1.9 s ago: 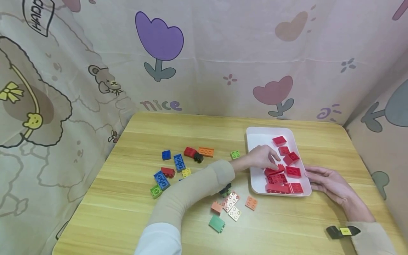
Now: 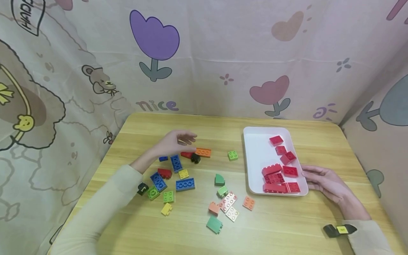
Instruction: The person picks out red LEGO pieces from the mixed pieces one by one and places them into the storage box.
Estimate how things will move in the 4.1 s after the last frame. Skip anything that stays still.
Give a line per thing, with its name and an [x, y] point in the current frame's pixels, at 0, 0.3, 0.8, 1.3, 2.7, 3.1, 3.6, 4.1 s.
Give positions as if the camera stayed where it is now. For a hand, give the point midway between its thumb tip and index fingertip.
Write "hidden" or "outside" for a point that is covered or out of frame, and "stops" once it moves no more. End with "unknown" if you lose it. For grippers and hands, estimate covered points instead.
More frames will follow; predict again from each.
rectangular red LEGO brick: [187, 154] [187, 154] [187, 152] [187, 152] [211, 146] [223, 147] [243, 151] [254, 156]
left hand: [192, 144] [186, 148] [186, 153] [187, 155] [210, 147] [222, 148] [242, 154] [254, 158]

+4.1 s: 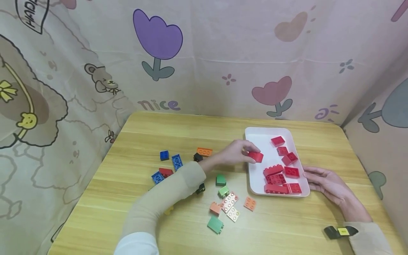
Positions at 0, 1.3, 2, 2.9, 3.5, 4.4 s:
rectangular red LEGO brick: [256, 157] [260, 165] stops
left hand: [255, 158] [260, 168] [259, 159] [224, 150] [185, 152] [165, 171]

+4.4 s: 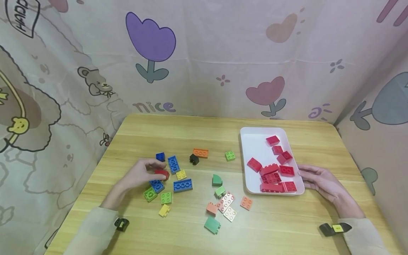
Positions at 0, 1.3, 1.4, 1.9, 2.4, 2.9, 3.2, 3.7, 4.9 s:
curved red LEGO brick: [162, 174] [163, 170] [164, 170] [176, 165] [193, 163] [210, 158] [220, 159] [237, 156] [259, 152]
left hand: [160, 173] [162, 172] [164, 171] [175, 167] [195, 165] [212, 161] [223, 161] [240, 160] [263, 154]

